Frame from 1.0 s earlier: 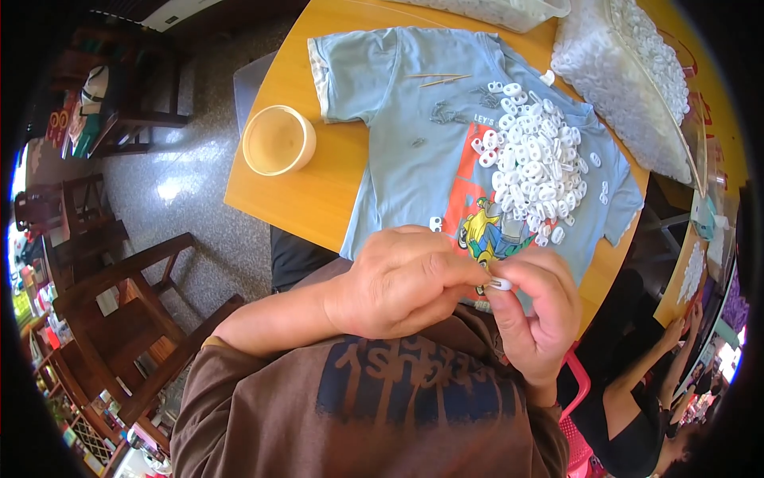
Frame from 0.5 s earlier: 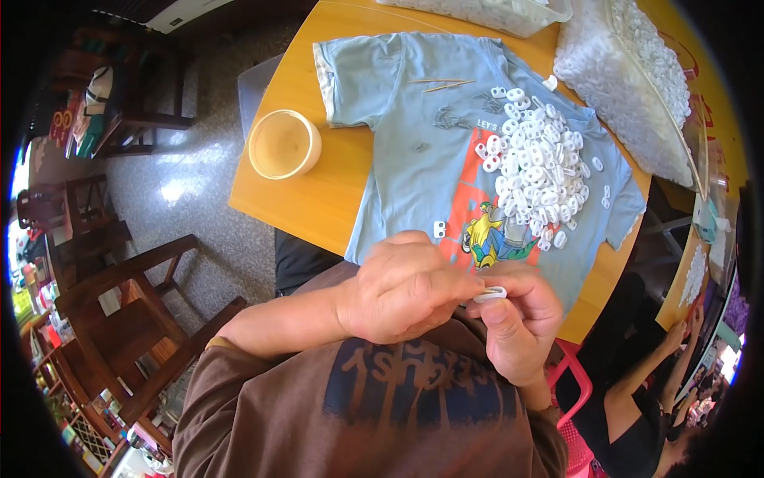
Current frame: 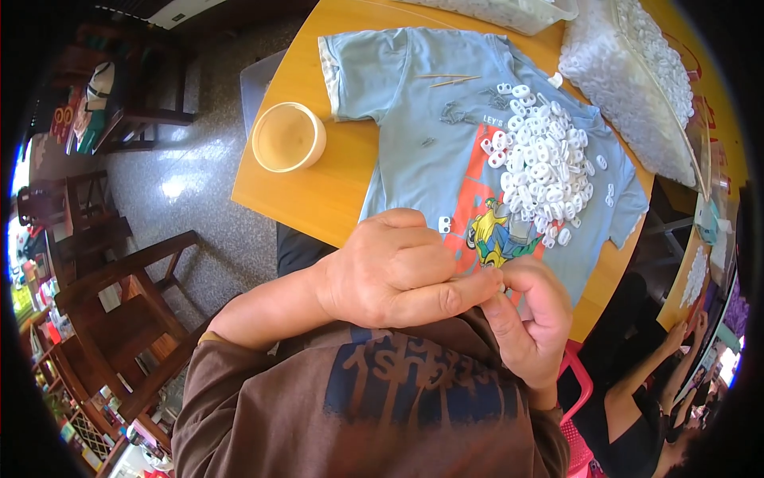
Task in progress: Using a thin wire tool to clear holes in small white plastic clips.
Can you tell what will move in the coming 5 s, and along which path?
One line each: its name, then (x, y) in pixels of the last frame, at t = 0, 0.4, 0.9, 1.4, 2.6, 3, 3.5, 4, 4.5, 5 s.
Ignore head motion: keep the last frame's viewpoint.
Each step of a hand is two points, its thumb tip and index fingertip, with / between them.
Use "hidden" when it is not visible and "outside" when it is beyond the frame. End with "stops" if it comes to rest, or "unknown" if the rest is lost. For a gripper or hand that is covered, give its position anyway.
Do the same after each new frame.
white oval plastic clip: (503, 288) (495, 282) (495, 281) (494, 289) (504, 296) (500, 289) (505, 272) (503, 284) (492, 282) (482, 284)
wooden toothpick: hidden hidden hidden (474, 283) (431, 159) (428, 167) (424, 178) (419, 189) stops
left hand: (454, 280)/(492, 274) (449, 279)/(483, 270) (461, 277)/(473, 270) (467, 287)/(471, 278) (431, 168)/(428, 148) (452, 212)/(471, 202) (447, 199)/(467, 178) (477, 289)/(504, 270) (469, 280)/(492, 265) (455, 271)/(471, 270)
right hand: (481, 294)/(494, 282) (486, 285)/(496, 275) (488, 283)/(498, 267) (485, 289)/(495, 275) (505, 304)/(496, 293) (503, 295)/(494, 282) (510, 279)/(499, 267) (503, 291)/(495, 281) (490, 287)/(484, 283) (474, 294)/(480, 283)

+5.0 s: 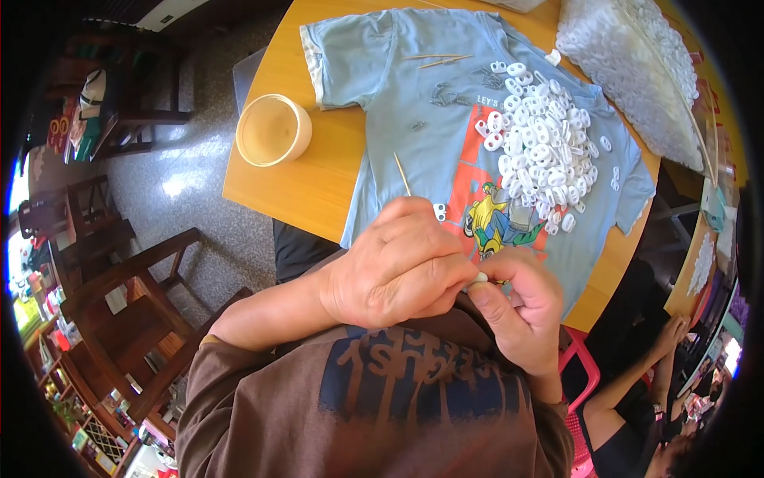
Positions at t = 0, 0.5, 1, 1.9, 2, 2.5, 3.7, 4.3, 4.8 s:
white oval plastic clip: (480, 277) (503, 260) (521, 234) stops
white two-hole plastic clip piece: (439, 212) (439, 212) (439, 212) (443, 213) (445, 215) (486, 252) (499, 261) (498, 261) (491, 250)
thin wire tool: hidden (457, 262) (461, 269) (450, 223) (450, 223) hidden hidden hidden hidden
left hand: (452, 262)/(468, 262) (425, 243)/(441, 245) (432, 256)/(449, 256) (428, 225)/(440, 202) (428, 226)/(440, 204) (467, 263)/(482, 246) (478, 268)/(498, 246) (473, 269)/(499, 247) (472, 255)/(484, 241)
right hand: (472, 286)/(479, 275) (503, 263)/(511, 252) (524, 260)/(531, 240) (503, 274)/(495, 264) (505, 273)/(497, 264) (515, 274)/(510, 263) (504, 265)/(515, 259) (500, 268)/(509, 263) (496, 266)/(506, 249)

